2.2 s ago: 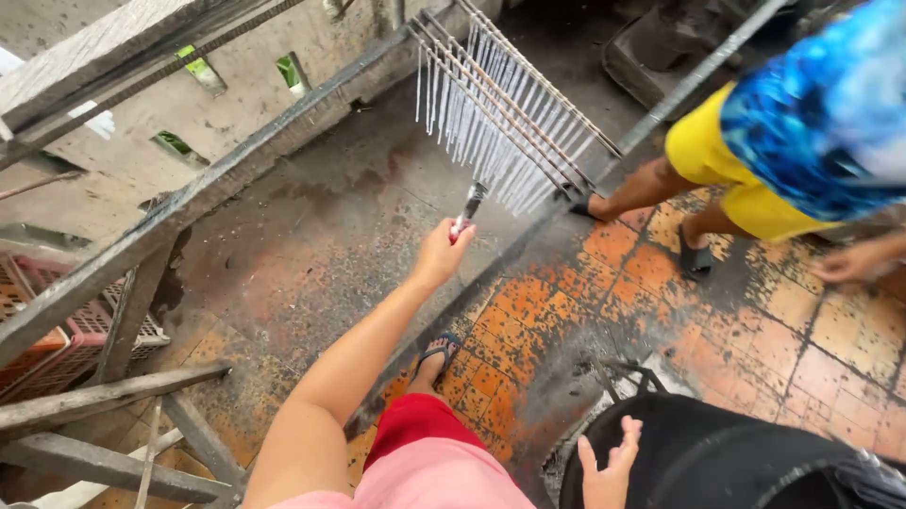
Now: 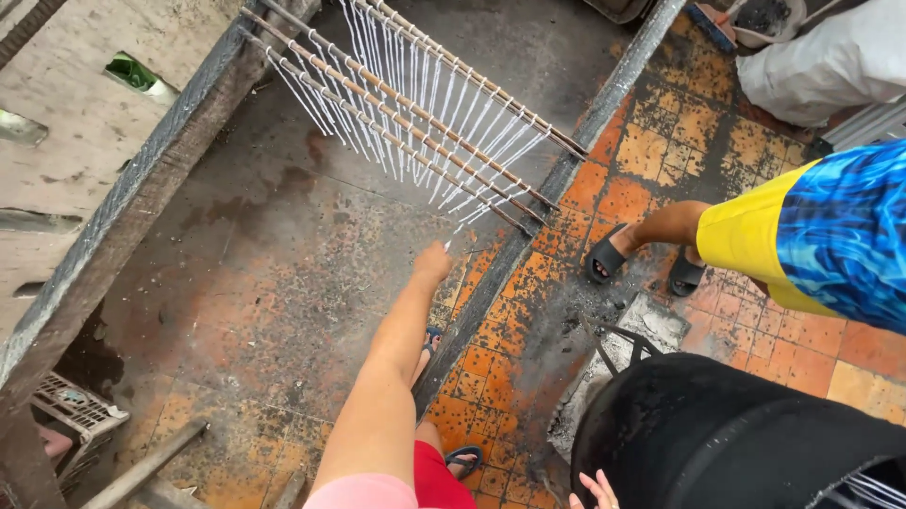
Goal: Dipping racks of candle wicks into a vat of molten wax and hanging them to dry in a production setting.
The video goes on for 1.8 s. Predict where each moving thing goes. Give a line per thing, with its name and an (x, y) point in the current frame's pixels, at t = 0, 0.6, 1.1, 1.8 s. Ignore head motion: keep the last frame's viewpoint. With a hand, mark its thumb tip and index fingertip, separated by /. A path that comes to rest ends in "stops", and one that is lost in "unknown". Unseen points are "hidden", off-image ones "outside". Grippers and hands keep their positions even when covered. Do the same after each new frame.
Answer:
small wax-coated metal scraper: (452, 240) outside outside outside
left hand: (443, 256)/(442, 255) outside outside outside
right hand: (570, 500)/(578, 480) outside outside outside

